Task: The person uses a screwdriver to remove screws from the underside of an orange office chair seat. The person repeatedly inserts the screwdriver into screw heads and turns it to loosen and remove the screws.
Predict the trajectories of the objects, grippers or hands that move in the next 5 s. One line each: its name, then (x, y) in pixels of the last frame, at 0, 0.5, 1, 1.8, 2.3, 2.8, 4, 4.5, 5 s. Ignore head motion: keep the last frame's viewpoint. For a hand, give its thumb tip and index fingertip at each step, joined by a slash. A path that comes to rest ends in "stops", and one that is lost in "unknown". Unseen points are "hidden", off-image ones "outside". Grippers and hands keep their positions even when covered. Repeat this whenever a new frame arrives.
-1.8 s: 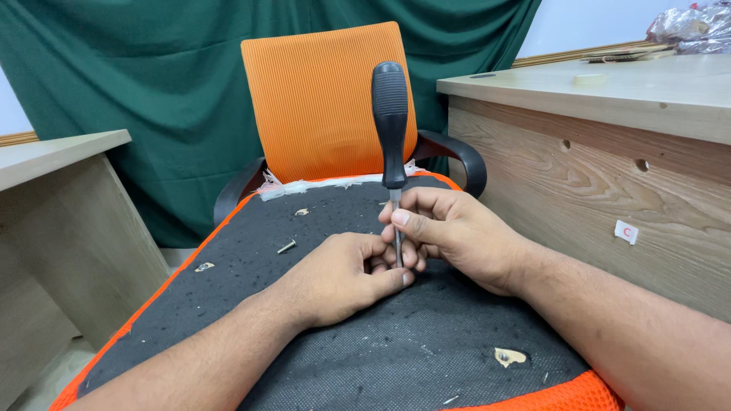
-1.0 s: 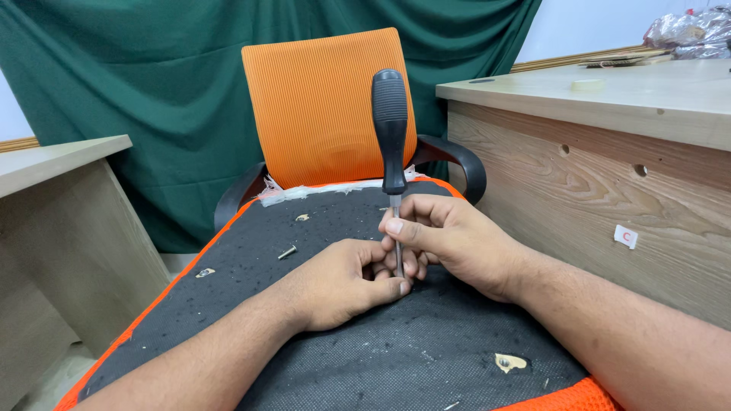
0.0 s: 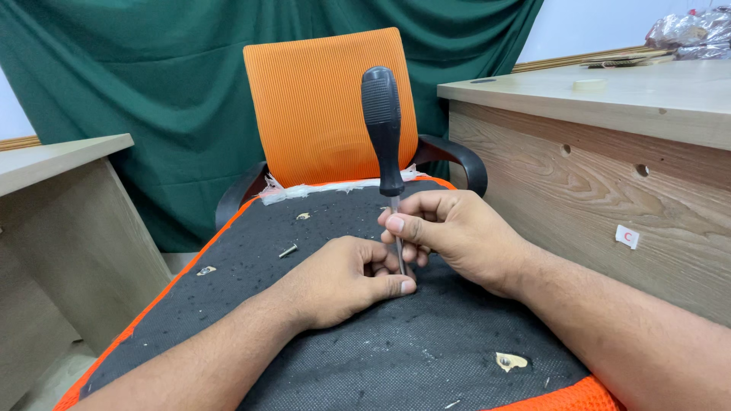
black-handled screwdriver: (389, 171) (404, 172) (395, 170) (382, 175) (384, 174) (390, 170) (385, 171) (377, 175) (401, 169)
left hand: (409, 287)/(397, 292) (409, 287)/(388, 294) (407, 285)/(411, 286) (412, 287)/(396, 290) (408, 286)/(394, 291) (407, 280)/(402, 287) (410, 277)/(406, 282) (415, 280)/(409, 279) (409, 283)/(406, 285)
right hand: (394, 221)/(388, 231) (391, 224)/(393, 221) (392, 220)/(383, 238) (390, 228)/(388, 233) (398, 223)/(384, 235) (401, 216)/(382, 231) (392, 226)/(378, 240) (394, 226)/(378, 244) (399, 220)/(391, 245)

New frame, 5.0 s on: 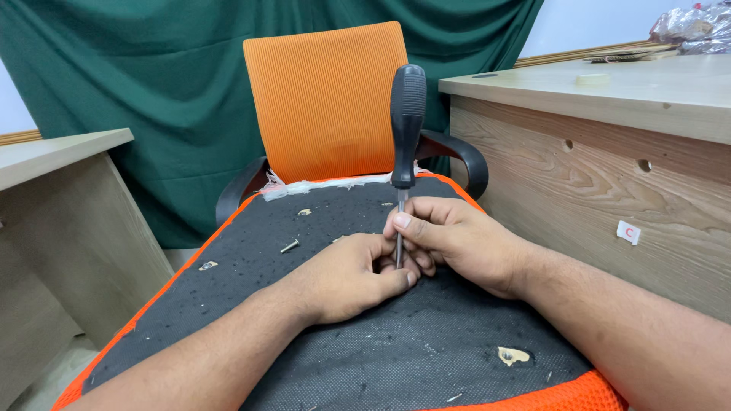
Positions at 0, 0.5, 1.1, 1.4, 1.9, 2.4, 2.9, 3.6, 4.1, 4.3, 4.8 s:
black-handled screwdriver: (403, 166) (414, 161) (409, 161) (416, 158) (411, 161) (409, 162) (409, 162) (410, 163) (405, 162) (409, 159) (404, 164)
left hand: (411, 279)/(407, 282) (417, 280)/(391, 282) (399, 286)/(397, 281) (398, 286)/(397, 283) (411, 292)/(390, 285) (417, 283)/(397, 272) (414, 275)/(395, 271) (416, 272)/(392, 291) (413, 279)/(396, 285) (409, 282)/(395, 286) (406, 277)/(398, 273)
right hand: (401, 216)/(392, 241) (408, 209)/(400, 232) (409, 206)/(403, 228) (413, 203)/(407, 224) (412, 204)/(406, 227) (411, 206)/(407, 228) (413, 203)/(409, 226) (413, 204)/(409, 227) (407, 207)/(404, 228) (407, 205)/(405, 228) (400, 216)/(401, 239)

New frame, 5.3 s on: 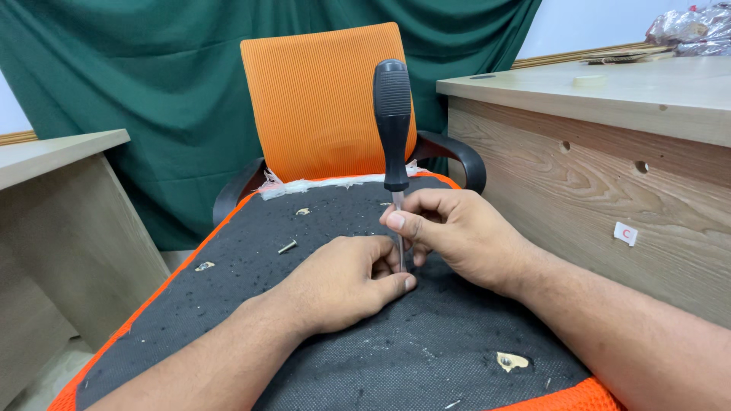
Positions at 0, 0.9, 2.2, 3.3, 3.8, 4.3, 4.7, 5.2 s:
right hand: (393, 219)/(393, 236) (401, 214)/(386, 222) (394, 224)/(395, 224) (393, 232)/(394, 236) (391, 232)/(396, 234) (395, 230)/(389, 231) stops

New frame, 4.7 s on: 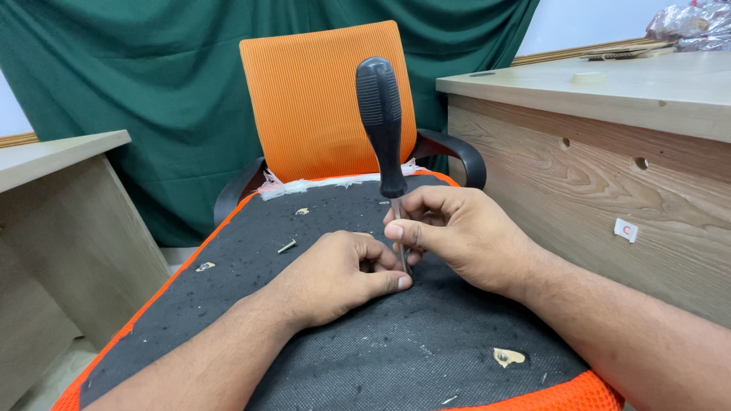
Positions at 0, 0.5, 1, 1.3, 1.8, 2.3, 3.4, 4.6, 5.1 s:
black-handled screwdriver: (391, 170) (397, 166) (386, 168) (390, 167) (385, 169) (401, 166) (387, 168) (389, 166) (406, 167)
left hand: (406, 283)/(395, 286) (405, 282)/(386, 287) (405, 283)/(385, 289) (406, 278)/(404, 283) (403, 282)/(394, 283) (410, 281)/(388, 290) (410, 266)/(403, 272) (406, 251)/(410, 253) (412, 258)/(402, 259)
right hand: (395, 229)/(392, 231) (397, 223)/(389, 228) (392, 229)/(381, 224) (393, 230)/(390, 226) (395, 225)/(382, 218) (397, 222)/(386, 223) (391, 216)/(379, 227) (406, 164)/(377, 183) (397, 173)/(399, 172)

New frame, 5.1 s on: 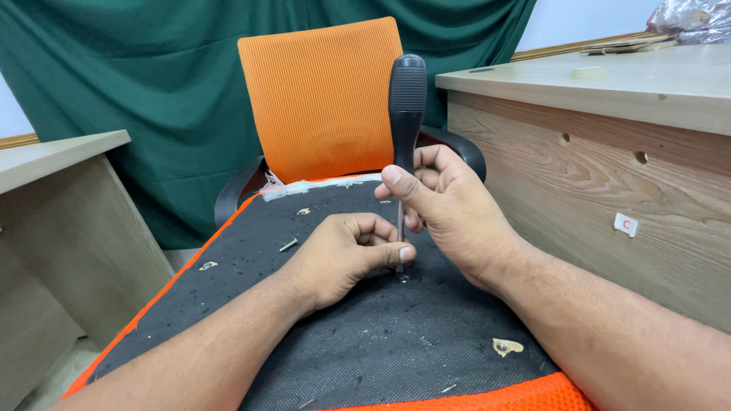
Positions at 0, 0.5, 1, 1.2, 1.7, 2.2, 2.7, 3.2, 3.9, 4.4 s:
right hand: (394, 168)/(397, 168) (393, 173)/(384, 190) (392, 168)/(386, 194) (401, 165)/(379, 172) (403, 163)/(384, 171) (404, 156)/(400, 163) (406, 162)/(389, 173) (395, 176)/(397, 170) (406, 168)/(391, 177) (407, 167)/(393, 169)

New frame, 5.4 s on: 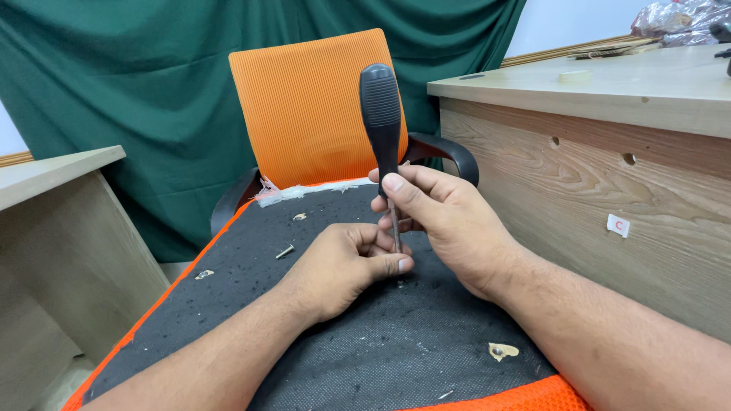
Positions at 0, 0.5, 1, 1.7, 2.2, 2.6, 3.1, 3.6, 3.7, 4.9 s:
black-handled screwdriver: (388, 168) (393, 164) (371, 179) (397, 172) (400, 157) (390, 169) (357, 189) (386, 175) (406, 174) (389, 173)
left hand: (408, 264)/(400, 263) (410, 267)/(405, 258) (414, 279)/(398, 275) (414, 279)/(394, 275) (408, 264)/(404, 267) (411, 279)/(399, 275) (412, 280)/(392, 269) (408, 284)/(389, 284) (409, 286)/(391, 287) (404, 285)/(382, 292)
right hand: (395, 179)/(379, 192) (409, 167)/(385, 184) (390, 181)/(377, 184) (381, 199)/(386, 183) (401, 179)/(379, 167) (393, 188)/(383, 183) (383, 226)/(375, 211) (391, 223)/(378, 230) (404, 220)/(390, 229) (390, 230)/(386, 223)

